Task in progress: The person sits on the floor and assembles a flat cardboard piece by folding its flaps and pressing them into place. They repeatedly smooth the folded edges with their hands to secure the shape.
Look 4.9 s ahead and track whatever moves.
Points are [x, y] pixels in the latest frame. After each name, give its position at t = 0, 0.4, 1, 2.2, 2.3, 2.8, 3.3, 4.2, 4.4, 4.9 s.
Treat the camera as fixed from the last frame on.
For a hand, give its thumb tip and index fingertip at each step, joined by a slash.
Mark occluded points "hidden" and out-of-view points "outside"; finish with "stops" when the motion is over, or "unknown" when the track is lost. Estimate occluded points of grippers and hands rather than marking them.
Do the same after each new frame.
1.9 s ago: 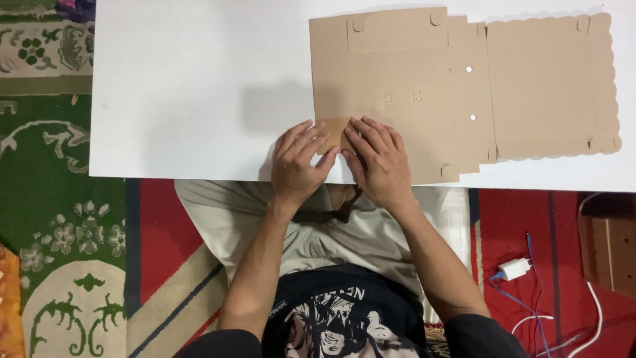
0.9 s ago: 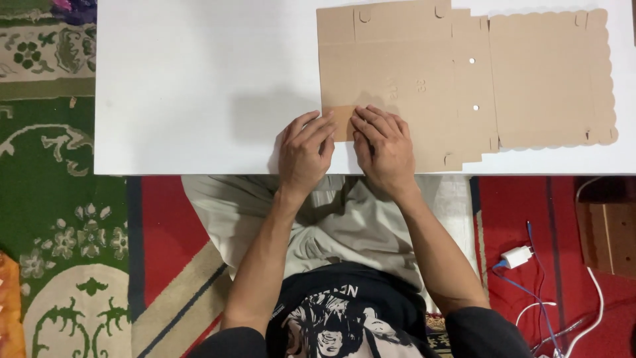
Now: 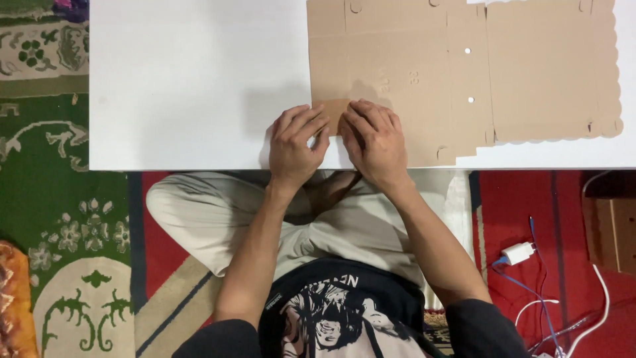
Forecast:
flat brown cardboard box blank: [454, 77] [459, 70] [453, 64] outside outside [471, 10] [470, 34] stops
left hand: [327, 129]/[328, 119] [339, 125]/[331, 117] [336, 123]/[328, 114] [351, 56]/[348, 37] [351, 49]/[348, 28] [349, 70]/[346, 50] [353, 112]/[347, 100] [352, 110]/[346, 101] [352, 110]/[347, 101] [341, 109]/[345, 100]
right hand: [344, 129]/[343, 114] [345, 131]/[346, 112] [349, 120]/[342, 107] [350, 73]/[352, 43] [350, 61]/[353, 32] [350, 65]/[349, 51] [358, 116]/[357, 110] [357, 115]/[360, 109] [357, 114]/[359, 109] [363, 111]/[361, 107]

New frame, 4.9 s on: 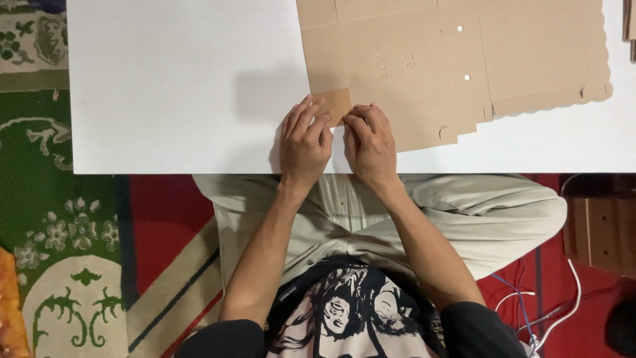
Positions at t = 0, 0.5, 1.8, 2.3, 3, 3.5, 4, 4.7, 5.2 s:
left hand: [326, 122]/[330, 114] [326, 121]/[329, 114] [329, 125]/[333, 112] [330, 124]/[334, 112] [326, 127]/[333, 113] [329, 126]/[335, 112] [330, 126]/[334, 113] [323, 133]/[332, 123] [333, 149]/[333, 126]
right hand: [347, 124]/[345, 121] [350, 118]/[346, 109] [335, 128]/[337, 107] [338, 131]/[338, 112] [334, 131]/[337, 112] [334, 130]/[336, 111] [334, 131]/[338, 111] [331, 147]/[334, 125] [330, 155]/[338, 125]

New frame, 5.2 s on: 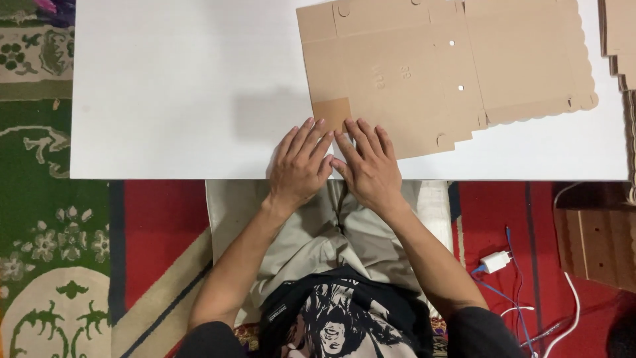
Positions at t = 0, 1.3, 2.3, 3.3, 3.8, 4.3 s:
left hand: [331, 155]/[332, 133] [309, 298]/[312, 282] [324, 349]/[328, 309] [323, 273]/[319, 273] [283, 246]/[276, 256] [332, 239]/[325, 233]
right hand: [328, 160]/[336, 131] [356, 291]/[354, 280] [350, 347]/[350, 313] [353, 285]/[359, 286] [339, 235]/[349, 222] [352, 239]/[357, 234]

